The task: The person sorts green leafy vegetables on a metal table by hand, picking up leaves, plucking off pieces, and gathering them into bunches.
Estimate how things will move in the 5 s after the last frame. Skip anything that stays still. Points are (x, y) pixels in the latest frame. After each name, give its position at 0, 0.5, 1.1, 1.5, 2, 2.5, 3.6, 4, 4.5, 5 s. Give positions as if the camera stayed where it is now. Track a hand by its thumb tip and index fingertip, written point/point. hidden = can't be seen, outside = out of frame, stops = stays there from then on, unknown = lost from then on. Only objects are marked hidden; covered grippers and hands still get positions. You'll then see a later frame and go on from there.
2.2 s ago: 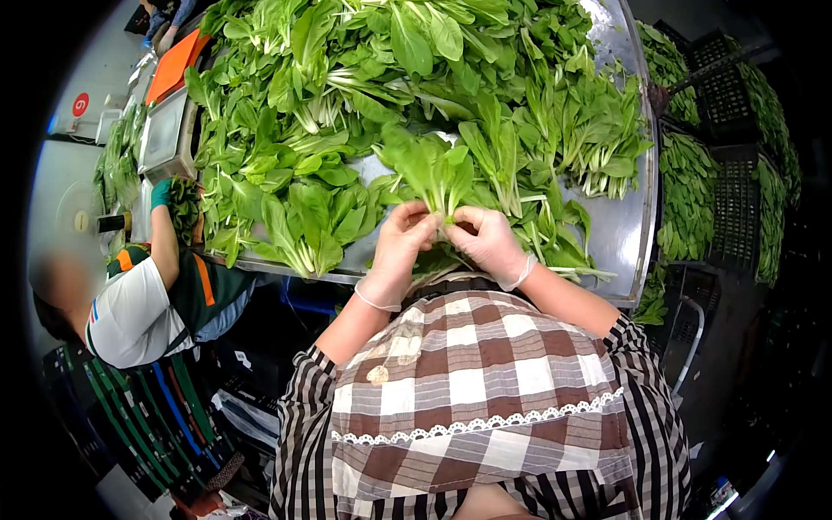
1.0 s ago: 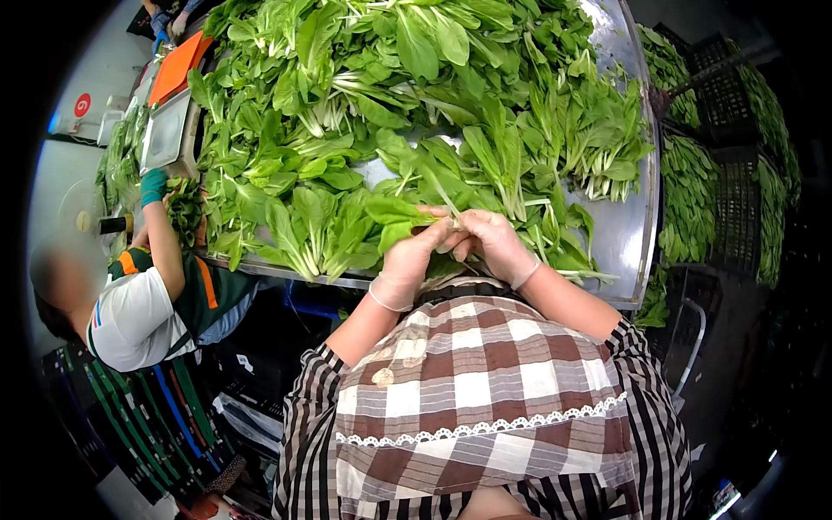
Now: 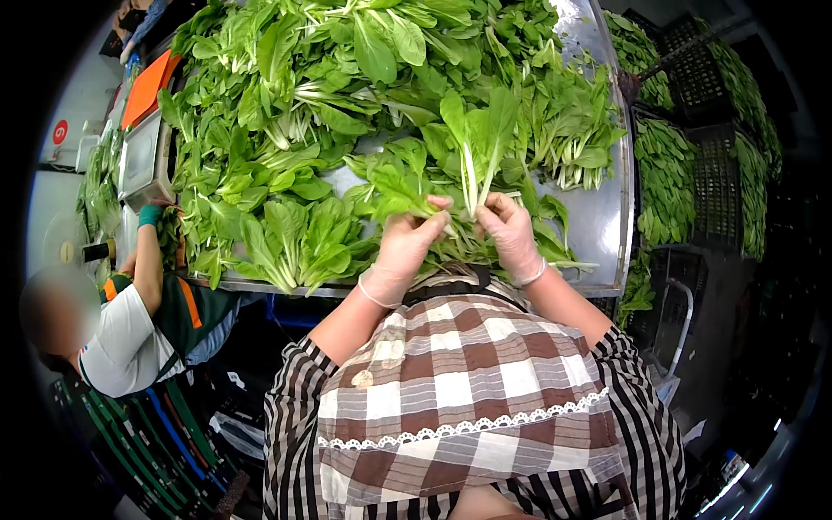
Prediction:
small bunch of leafy greens: (400, 192) (393, 190) (377, 205) (375, 208) (388, 193) (390, 182) (271, 250) (320, 251) stops
long-leafed bok choy plant: (477, 146) (404, 170) hidden hidden hidden hidden hidden hidden hidden hidden
small bok choy plant: hidden hidden hidden (466, 166) (462, 156) (422, 163) hidden hidden hidden hidden
left hand: (445, 216)/(445, 207) (441, 225)/(438, 207) (429, 240)/(425, 221) (423, 238)/(417, 223) (430, 225)/(427, 212) (430, 215)/(426, 200) (297, 274)/(280, 262) (296, 266)/(281, 251) (342, 168)/(334, 145) (312, 95)/(319, 72)
right hand: (476, 210)/(473, 207) (452, 230)/(451, 222) (439, 229)/(444, 231) (470, 213)/(481, 205) (488, 206)/(486, 203) (456, 208)/(453, 206) (455, 199)/(457, 192) (389, 130)/(383, 133) (422, 90)/(417, 95) (402, 87)/(397, 92)

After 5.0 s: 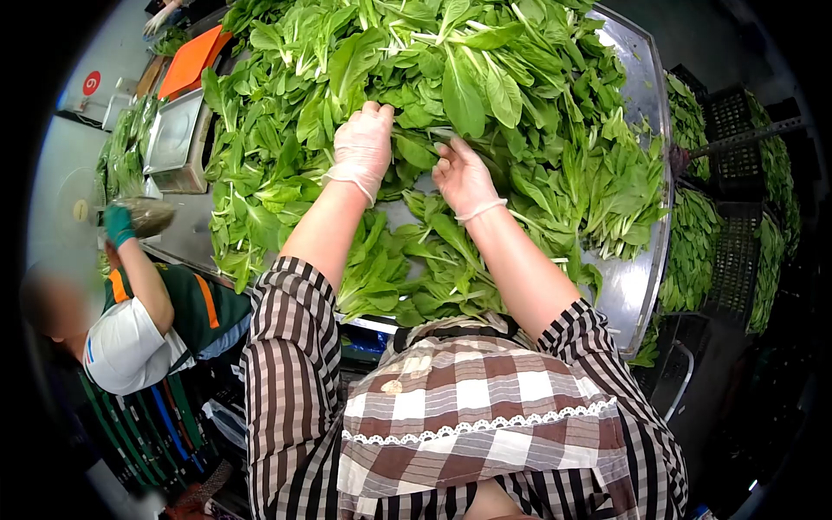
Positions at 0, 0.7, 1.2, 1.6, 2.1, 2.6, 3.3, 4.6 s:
handful of white-stemmed bok choy: hidden (488, 152) (480, 158) (468, 175) (456, 165) (498, 208) (521, 233) (577, 162)
bunch of broad bok choy leaves: (351, 75) (351, 75) (351, 75) (351, 75) (351, 75) (361, 98) (342, 113) (562, 209)
left hand: (376, 130)/(385, 111) (397, 154)/(407, 133) (381, 132)/(378, 138) (406, 148)/(402, 146) (409, 206)/(393, 181) (353, 154)/(353, 160) (332, 168)/(342, 185) (501, 286)/(505, 260)
right hand: (454, 139)/(448, 142) (437, 128)/(431, 138) (435, 176)/(434, 186) (427, 211)/(420, 215) (439, 187)/(428, 191) (476, 247)/(467, 242) (502, 276)/(493, 272) (499, 279)/(503, 275)

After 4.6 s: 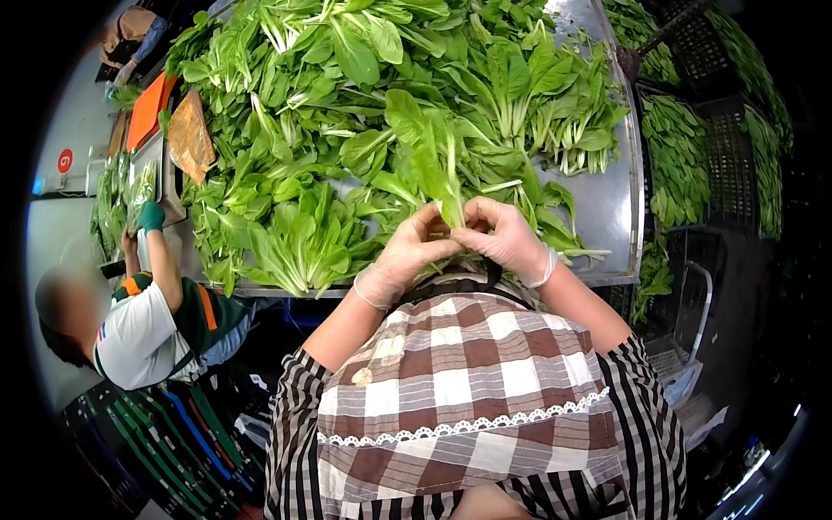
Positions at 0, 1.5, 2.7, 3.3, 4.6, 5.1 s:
bunch of broad bok choy leaves: (429, 159) (388, 191) (361, 227) (385, 205) (387, 186) (386, 199)
broad green leaf with white stalk: hidden hidden hidden hidden (358, 141) (379, 148)
left hand: (459, 244)/(461, 212) (436, 216)/(434, 199) (430, 243)/(424, 232) (424, 215)/(421, 199) (428, 214)/(427, 174) (438, 209)/(433, 189)
right hand: (455, 236)/(460, 230) (455, 233)/(453, 216) (474, 210)/(472, 200) (478, 182)/(488, 177) (452, 230)/(452, 230) (460, 216)/(462, 223)

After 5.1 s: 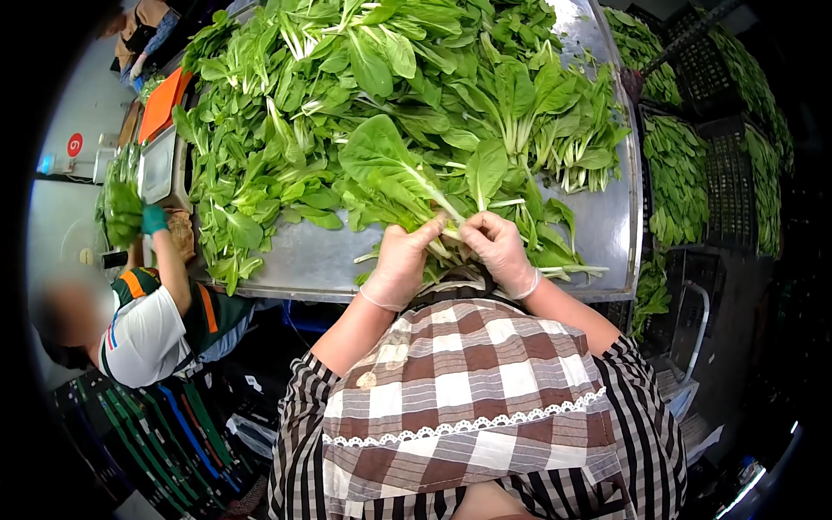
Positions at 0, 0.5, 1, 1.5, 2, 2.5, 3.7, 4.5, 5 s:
bunch of broad bok choy leaves: (397, 205) (389, 230) (414, 183) (411, 169) (419, 172) (402, 195) (419, 172) (373, 178) (320, 217)
broad green leaf with white stalk: (390, 159) (444, 176) hidden hidden hidden hidden hidden hidden hidden
pale-stemmed bok choy plant: hidden (518, 109) (513, 115) (459, 154) (446, 162) hidden hidden hidden hidden
left hand: (442, 219)/(439, 200) (436, 244)/(432, 220) (451, 205)/(453, 185) (451, 192)/(453, 180) (436, 205)/(443, 185) (437, 221)/(431, 197) (451, 197)/(451, 186) (416, 198)/(410, 188) (356, 234)/(354, 228)
right hand: (463, 227)/(464, 234) (491, 206)/(495, 206) (509, 159)/(514, 159) (480, 232)/(467, 214) (459, 227)/(462, 219) (471, 233)/(480, 228) (469, 217)/(473, 220) (451, 252)/(466, 245) (440, 254)/(450, 241)

